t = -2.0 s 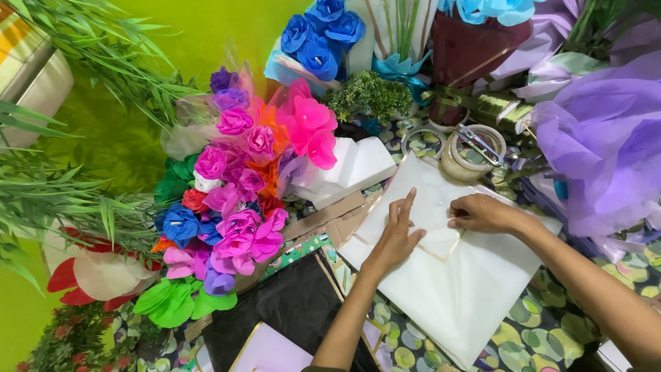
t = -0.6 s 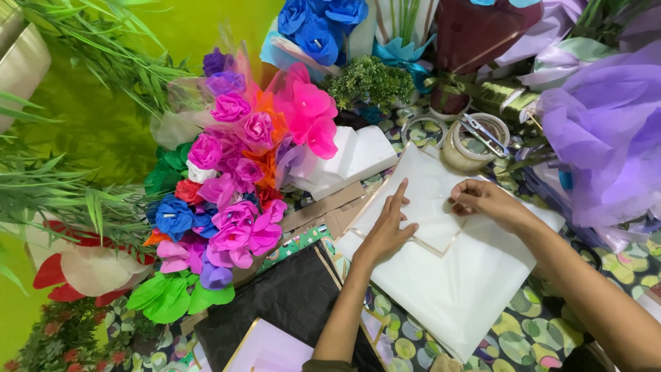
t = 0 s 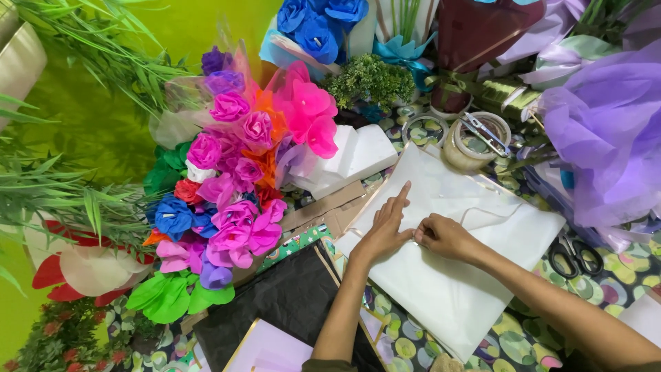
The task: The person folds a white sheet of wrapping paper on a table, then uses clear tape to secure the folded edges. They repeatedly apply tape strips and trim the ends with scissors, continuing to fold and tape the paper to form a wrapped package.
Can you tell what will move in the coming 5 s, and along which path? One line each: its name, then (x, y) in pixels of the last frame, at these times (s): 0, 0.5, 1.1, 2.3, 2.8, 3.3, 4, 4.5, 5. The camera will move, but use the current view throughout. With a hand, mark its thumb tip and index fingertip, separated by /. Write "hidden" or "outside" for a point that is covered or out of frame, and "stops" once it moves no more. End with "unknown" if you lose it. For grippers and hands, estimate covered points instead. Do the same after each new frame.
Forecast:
left hand: (413, 235)/(408, 185) (406, 241)/(403, 188) (407, 235)/(404, 189) (413, 240)/(411, 201) stops
right hand: (418, 241)/(422, 242) (421, 242)/(420, 236) (461, 214)/(455, 207) (426, 241)/(424, 232) (419, 244)/(422, 239) (421, 242)/(423, 241) (421, 243)/(422, 238) (427, 239)/(426, 240) (457, 217)/(455, 217)

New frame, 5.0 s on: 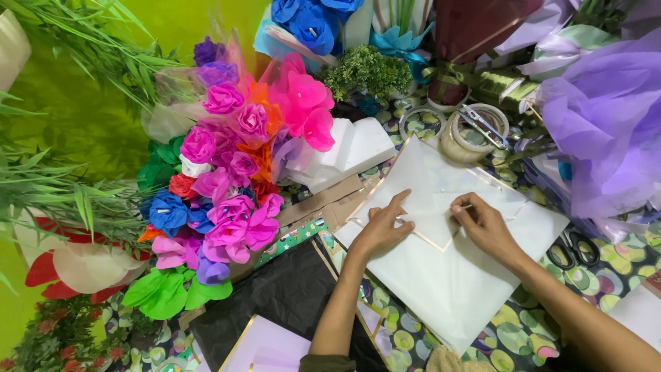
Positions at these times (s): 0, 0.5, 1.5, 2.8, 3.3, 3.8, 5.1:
right hand: (455, 210)/(453, 210) (467, 223)/(468, 224) (465, 221)/(467, 224) (424, 233)/(423, 233) (426, 236)/(422, 238) (447, 248)/(427, 241) (458, 214)/(460, 209)

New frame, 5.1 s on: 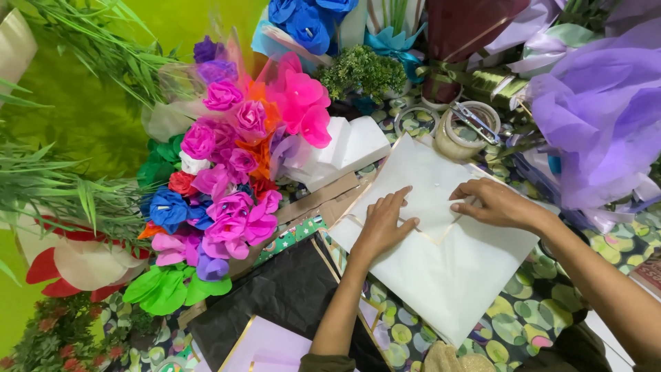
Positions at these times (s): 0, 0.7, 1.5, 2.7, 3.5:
left hand: (415, 223)/(409, 190) (426, 220)/(435, 194) (421, 218)/(424, 187) (431, 221)/(428, 213) (435, 217)/(429, 214)
right hand: (453, 207)/(455, 203) (447, 199)/(444, 187) (444, 200)/(440, 198) (440, 212)/(442, 210) (438, 206)/(440, 205)

